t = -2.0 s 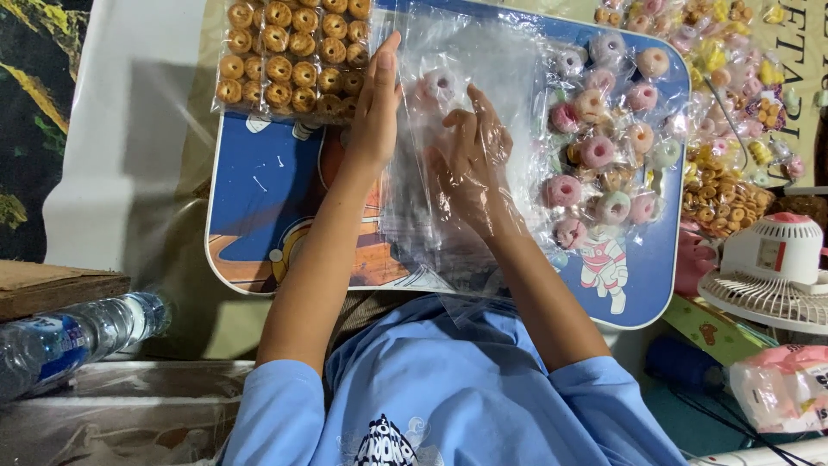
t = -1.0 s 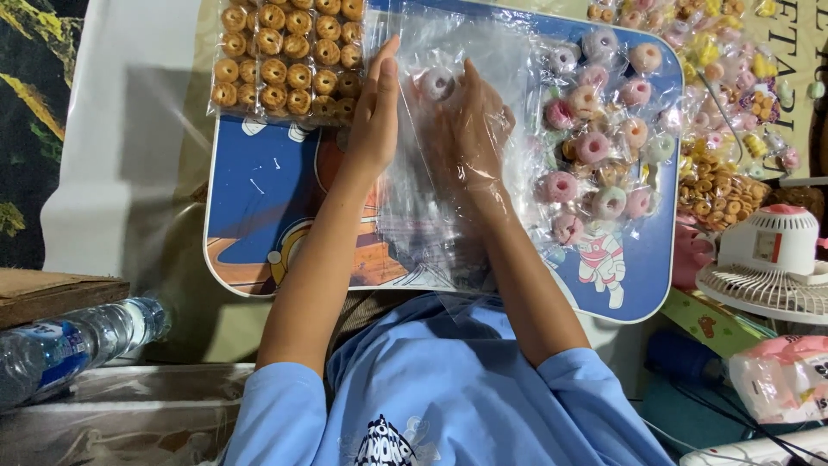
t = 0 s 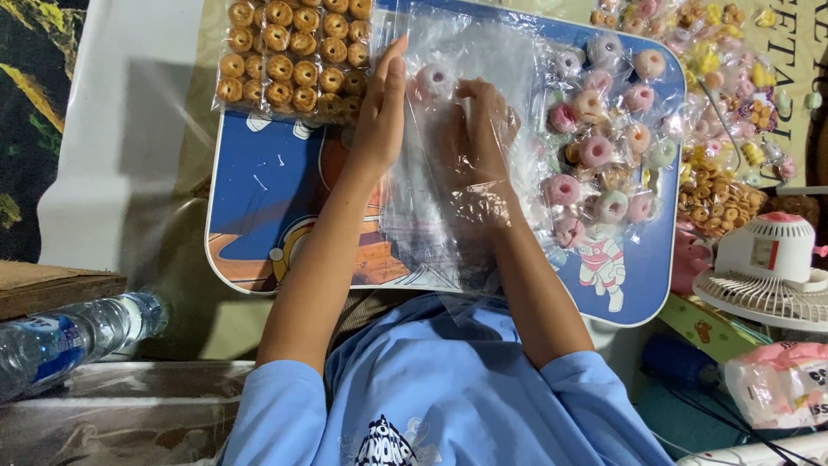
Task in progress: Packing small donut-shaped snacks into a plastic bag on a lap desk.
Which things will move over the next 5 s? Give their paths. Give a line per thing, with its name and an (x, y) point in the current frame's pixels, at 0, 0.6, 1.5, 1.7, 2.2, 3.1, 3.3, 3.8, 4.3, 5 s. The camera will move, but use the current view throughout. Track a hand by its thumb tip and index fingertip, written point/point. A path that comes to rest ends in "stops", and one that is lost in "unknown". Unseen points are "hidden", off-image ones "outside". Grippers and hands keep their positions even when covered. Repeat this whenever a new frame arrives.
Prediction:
wrapped pale lavender donut snack: (435, 80) hidden hidden hidden hidden (423, 65) (423, 65) (421, 68) (421, 70) hidden
left hand: (398, 68)/(404, 36) (448, 97)/(438, 50) (447, 107)/(439, 58) (447, 106)/(438, 60) (440, 105)/(441, 60) (393, 63)/(413, 28) (362, 58)/(395, 20) (405, 69)/(423, 44) (406, 67)/(423, 43) (423, 75)/(424, 48)
right hand: (445, 120)/(453, 87) (435, 105)/(445, 74) (430, 116)/(439, 79) (435, 115)/(451, 93) (438, 118)/(435, 110) (448, 120)/(452, 66) (440, 113)/(443, 66) (433, 110)/(436, 66) (443, 110)/(453, 59) (422, 118)/(435, 63)

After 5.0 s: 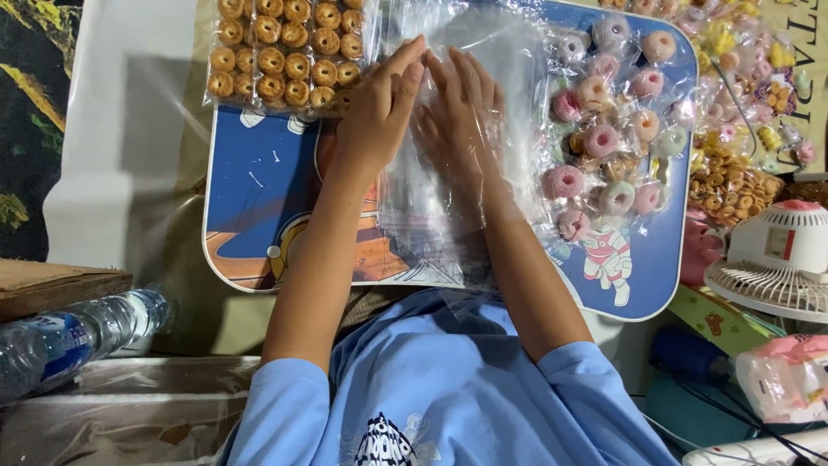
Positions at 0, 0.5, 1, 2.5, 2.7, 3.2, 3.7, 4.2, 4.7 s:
left hand: (416, 68)/(418, 39) (434, 86)/(431, 54) (436, 89)/(433, 62) (435, 93)/(432, 62) (434, 93)/(433, 62) (433, 93)/(433, 63) (435, 92)/(431, 61) (437, 92)/(434, 60) (441, 92)/(435, 61)
right hand: (419, 113)/(430, 55) (422, 105)/(446, 58) (425, 99)/(437, 73) (431, 113)/(430, 96) (430, 113)/(430, 100) (433, 111)/(445, 61) (426, 108)/(433, 63) (426, 103)/(435, 62) (430, 132)/(461, 76)

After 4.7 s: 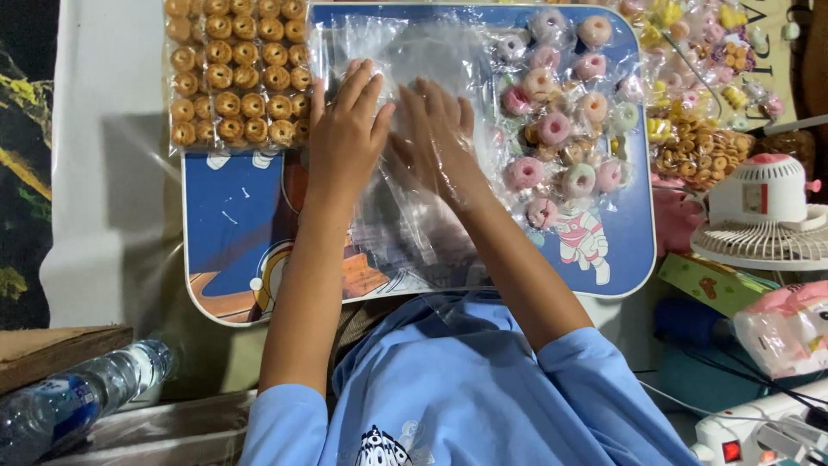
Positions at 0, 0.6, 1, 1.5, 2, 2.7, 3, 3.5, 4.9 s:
wrapped green and pink donut snack: (578, 180) (578, 180) (578, 180) (578, 180) (573, 184) (578, 130) (434, 76) (395, 92) (394, 112)
clear plastic bag: (427, 126) (420, 133) (413, 143) stops
left hand: (390, 106)/(379, 78) (384, 116)/(377, 82) (387, 120)/(380, 85) (393, 117)/(396, 95) (393, 118)/(396, 98) (399, 125)/(402, 100) (399, 124)/(403, 96) (392, 107)/(384, 81) (367, 87)/(369, 90)
right hand: (388, 144)/(407, 88) (450, 258)/(430, 236) (643, 202)/(645, 174) (587, 188)/(616, 157) (580, 177)/(604, 164) (600, 120)/(631, 84) (465, 69)/(479, 43) (415, 95)/(430, 58) (423, 96)/(425, 93)

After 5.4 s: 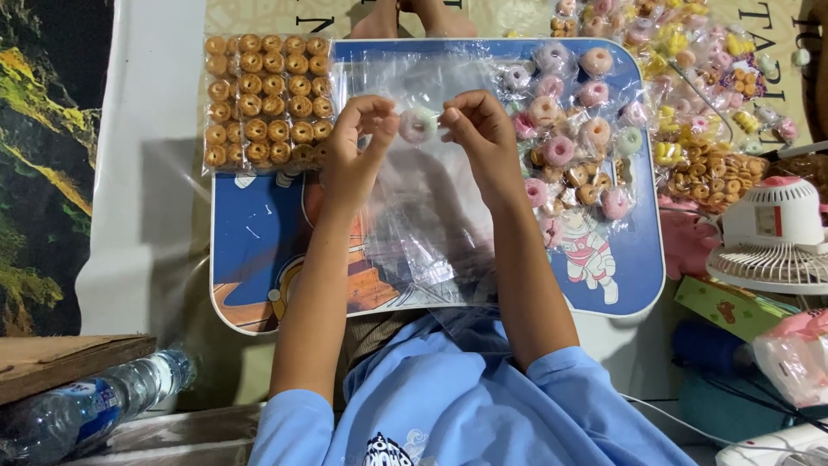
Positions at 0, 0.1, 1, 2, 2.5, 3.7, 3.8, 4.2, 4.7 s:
wrapped green and pink donut snack: (417, 126) (422, 118) (416, 114) (426, 133) (409, 120) (409, 116) (407, 117) (407, 118) (400, 117)
left hand: (395, 116)/(392, 107) (406, 127)/(396, 115) (394, 124)/(394, 110) (403, 123)/(403, 125) (383, 115)/(381, 111) (408, 130)/(396, 111) (408, 132)/(397, 112) (405, 133)/(396, 111) (394, 125)/(390, 107)
right hand: (449, 109)/(448, 105) (454, 106)/(451, 101) (444, 115)/(450, 93) (448, 109)/(446, 112) (439, 117)/(450, 103) (407, 133)/(416, 121) (406, 133)/(414, 115) (411, 130)/(417, 114) (406, 130)/(412, 103)

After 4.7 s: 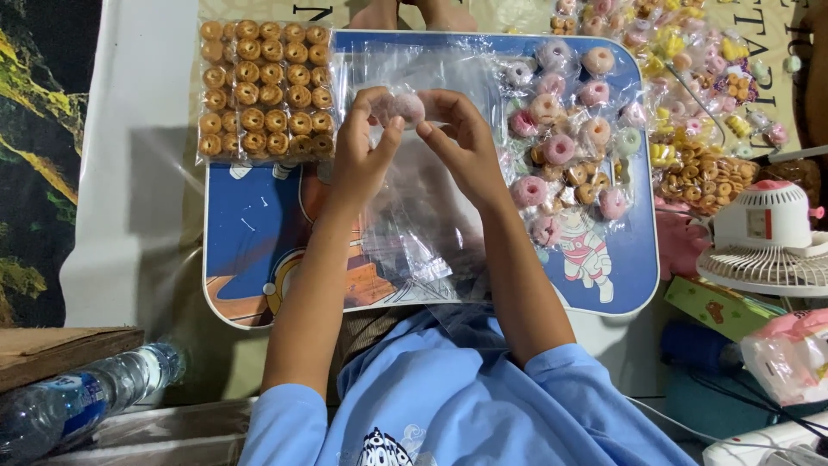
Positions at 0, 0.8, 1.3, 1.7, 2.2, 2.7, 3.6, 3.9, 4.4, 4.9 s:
wrapped green and pink donut snack: (406, 110) (417, 109) (418, 123) (418, 127) (422, 131) (420, 133) (419, 125) (390, 106) (370, 96) (366, 95)
left hand: (401, 118)/(396, 100) (417, 119)/(405, 111) (404, 121)/(399, 101) (398, 114)/(397, 108) (406, 120)/(400, 115) (395, 113)/(395, 111) (420, 129)/(403, 103) (391, 109)/(375, 85) (367, 95)/(351, 72) (362, 93)/(345, 72)
right hand: (413, 124)/(418, 97) (419, 117)/(422, 103) (437, 116)/(435, 107) (438, 114)/(438, 109) (444, 110)/(444, 105) (445, 112)/(445, 109) (442, 108)/(453, 93) (376, 160)/(380, 152) (359, 170)/(364, 147) (360, 178)/(368, 137)

